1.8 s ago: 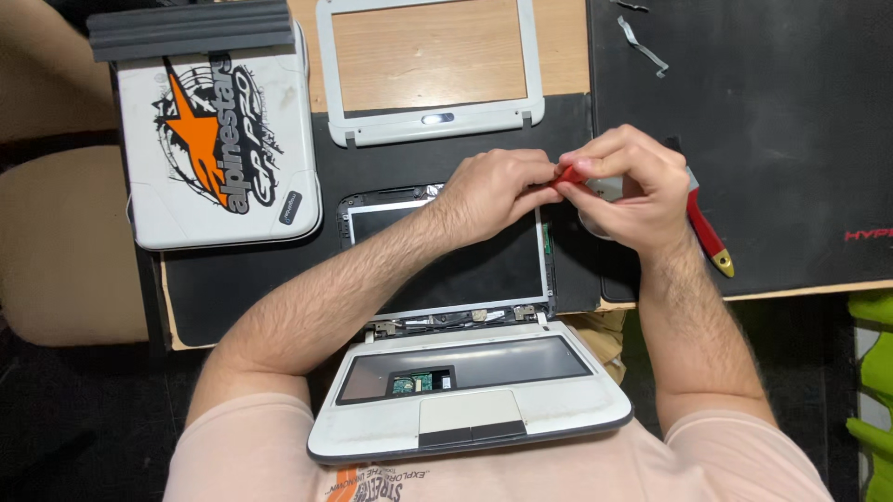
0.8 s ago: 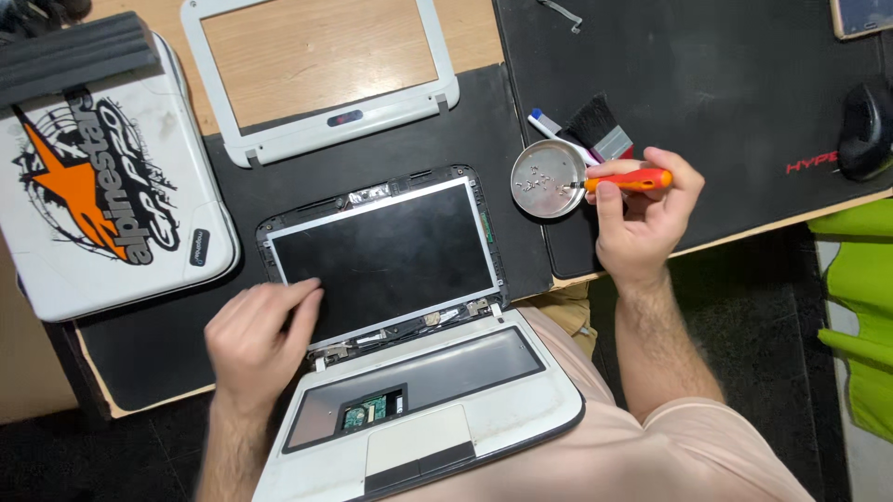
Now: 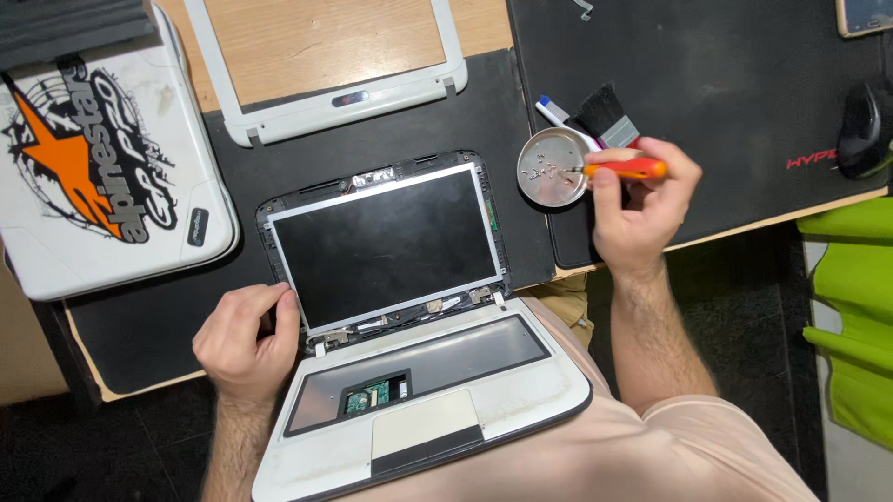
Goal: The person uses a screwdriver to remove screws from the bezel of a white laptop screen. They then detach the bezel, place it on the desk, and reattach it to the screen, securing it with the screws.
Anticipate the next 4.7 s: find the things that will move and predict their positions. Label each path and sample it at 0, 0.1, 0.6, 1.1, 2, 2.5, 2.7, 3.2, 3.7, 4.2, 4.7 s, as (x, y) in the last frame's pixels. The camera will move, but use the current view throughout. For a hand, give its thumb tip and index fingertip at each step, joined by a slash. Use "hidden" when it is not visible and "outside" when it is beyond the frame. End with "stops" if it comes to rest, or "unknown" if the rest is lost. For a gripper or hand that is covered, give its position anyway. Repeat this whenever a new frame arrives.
red and orange screwdriver: (621, 169) (638, 168) (394, 234) (277, 279) (283, 285) (287, 292) (290, 297) (301, 302) (267, 335) (222, 378) (243, 370)
left hand: (285, 286)/(289, 288) (286, 286)/(290, 287) (265, 323)/(267, 319) (289, 343)/(275, 312) (296, 335)/(274, 306) (293, 340)/(278, 299) (292, 341)/(277, 299) (294, 341)/(277, 298) (286, 337)/(271, 301) (279, 345)/(270, 318) (285, 349)/(268, 340)
right hand: (603, 166)/(647, 140) (622, 170)/(667, 136) (390, 256)/(390, 201) (278, 299)/(264, 264) (285, 306)/(272, 273) (289, 307)/(268, 277) (292, 310)/(270, 285) (302, 315)/(278, 305) (244, 366)/(203, 368) (227, 389)/(219, 395) (232, 378)/(241, 362)

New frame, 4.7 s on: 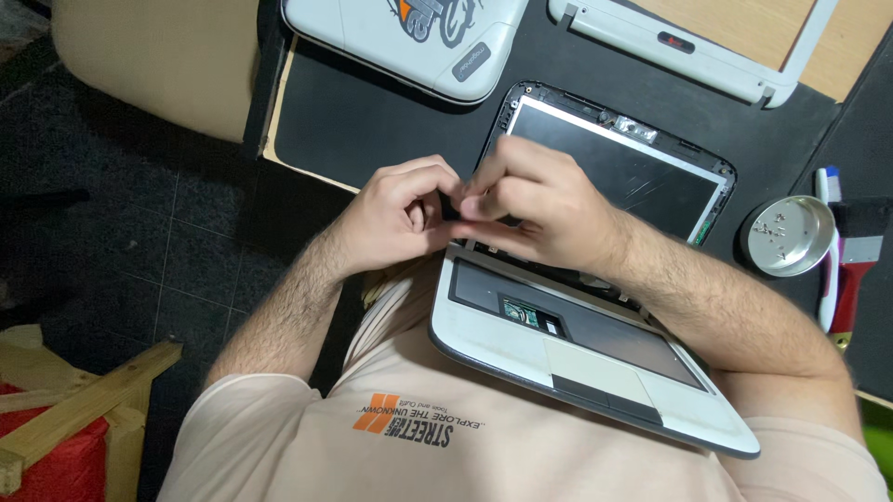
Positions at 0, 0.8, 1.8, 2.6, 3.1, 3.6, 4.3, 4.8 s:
red and orange screwdriver: (467, 223) (489, 243) hidden outside (882, 298) (882, 297) (752, 305) (748, 303)
left hand: (467, 226)/(461, 208) (488, 240)/(456, 227) (485, 226)/(455, 240) (632, 232)/(644, 216) (654, 254)/(680, 227) (651, 278)/(684, 254) (668, 282)/(673, 282) (672, 285)/(677, 291)
right hand: (454, 222)/(470, 215) (440, 258)/(461, 245) (449, 247)/(471, 240) outside (867, 276)/outside (865, 276)/outside (738, 300)/(784, 284) (734, 298)/(778, 285)

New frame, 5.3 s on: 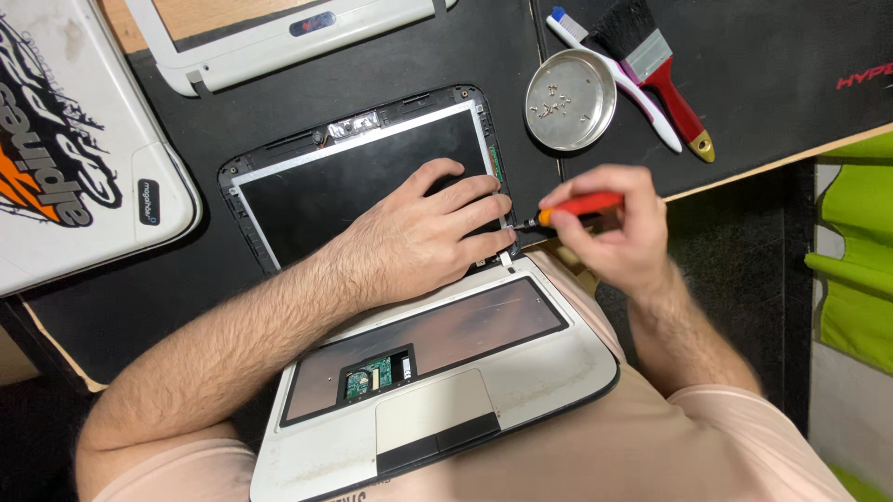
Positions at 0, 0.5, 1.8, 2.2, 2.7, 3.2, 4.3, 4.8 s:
red and orange screwdriver: (575, 208) (530, 241) (518, 239) (514, 235) (519, 232) (520, 236) (649, 128) (667, 129)
left hand: (477, 235)/(501, 234) (489, 236)/(502, 239) (480, 241)/(501, 241) (478, 244)/(498, 234) (478, 246)/(497, 235) (479, 245)/(498, 234) (485, 242)/(485, 241) (420, 232)/(403, 236)
right hand: (547, 211)/(578, 180) (514, 261)/(576, 261) (528, 246)/(561, 250) (534, 254)/(537, 237) (544, 242)/(555, 234) (542, 242)/(550, 234) (625, 111)/(656, 117) (653, 116)/(682, 112)

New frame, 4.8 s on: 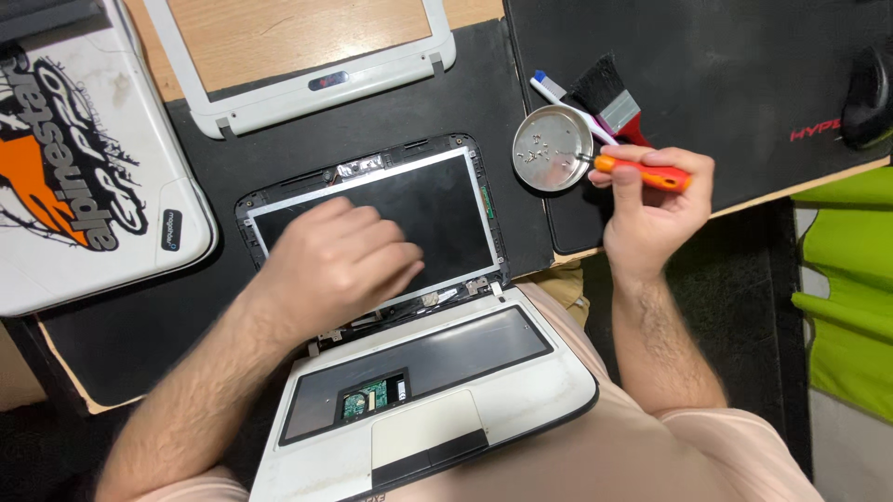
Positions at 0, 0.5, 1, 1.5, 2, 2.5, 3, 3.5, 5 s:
red and orange screwdriver: (636, 172) (312, 158) (243, 150) (242, 152) (245, 148) (236, 174) (233, 186) (179, 234) (192, 228)
left hand: (419, 258)/(404, 262) (255, 244)/(245, 260) (242, 242)/(240, 245) (255, 245)/(242, 229) (259, 243)/(244, 224) (257, 248)/(244, 232) (257, 251)/(244, 235) (263, 252)/(248, 245) (267, 251)/(252, 247)
right hand: (623, 160)/(648, 158) (294, 181)/(297, 134) (230, 170)/(232, 121) (229, 173)/(233, 125) (229, 166)/(236, 117) (230, 192)/(212, 146) (236, 202)/(202, 157) (165, 255)/(165, 233) (191, 235)/(154, 223)

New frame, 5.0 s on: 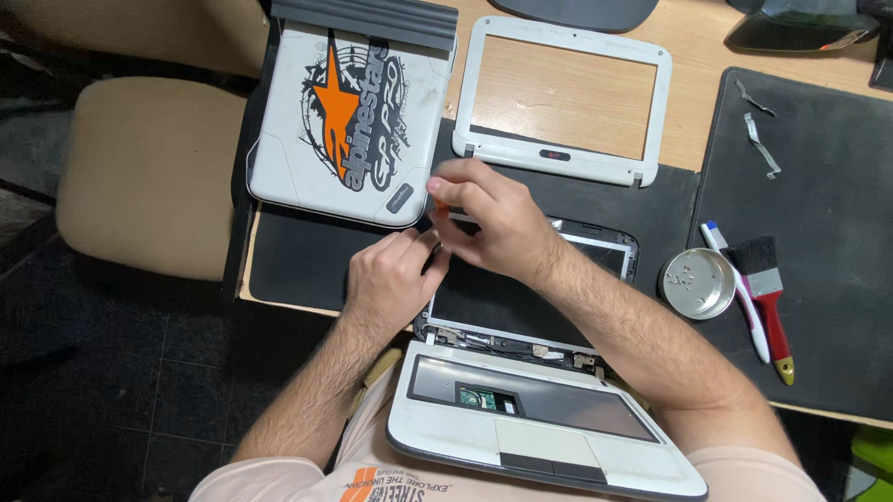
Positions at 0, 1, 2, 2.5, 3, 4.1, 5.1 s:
red and orange screwdriver: (441, 206) (440, 206) (627, 337) (616, 344) (669, 333) (678, 336) (685, 348)
left hand: (446, 248)/(437, 240) (446, 246)/(440, 234) (436, 234)/(454, 219) (448, 239)/(463, 224) stops
right hand: (430, 210)/(429, 191) (436, 210)/(439, 197) (605, 349)/(610, 335) (601, 359)/(600, 343) (650, 324)/(659, 313) (657, 321)/(662, 314) (662, 331)/(670, 321)

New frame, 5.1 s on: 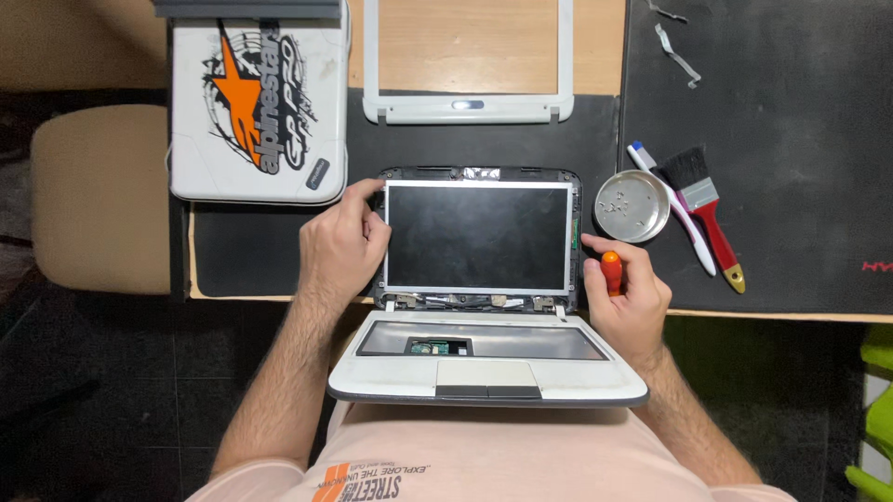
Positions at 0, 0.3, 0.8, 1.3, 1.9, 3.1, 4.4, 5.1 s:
red and orange screwdriver: (611, 272) (606, 275) (616, 253) (725, 200) (723, 210) stops
white screen bezel: (467, 45) (467, 45) (468, 53) (476, 129) (509, 190) (475, 233) (460, 194) (461, 195)
white laptop: (480, 303) (480, 303) (480, 303) (480, 303) (480, 303) (473, 304) (460, 274) (460, 275)
left hand: (370, 217)/(380, 183) (373, 212)/(384, 188) (442, 126)/(451, 101) (447, 222)/(456, 190) (373, 232)/(346, 200) (371, 291)/(364, 253) (362, 263)/(354, 221) (384, 264)/(339, 215)
right hand: (592, 260)/(596, 249) (583, 264)/(589, 254) (608, 256)/(609, 228) (730, 196)/(736, 194) (583, 267)/(599, 226) (556, 293)/(587, 234) (566, 252)/(575, 201) (526, 263)/(576, 200)

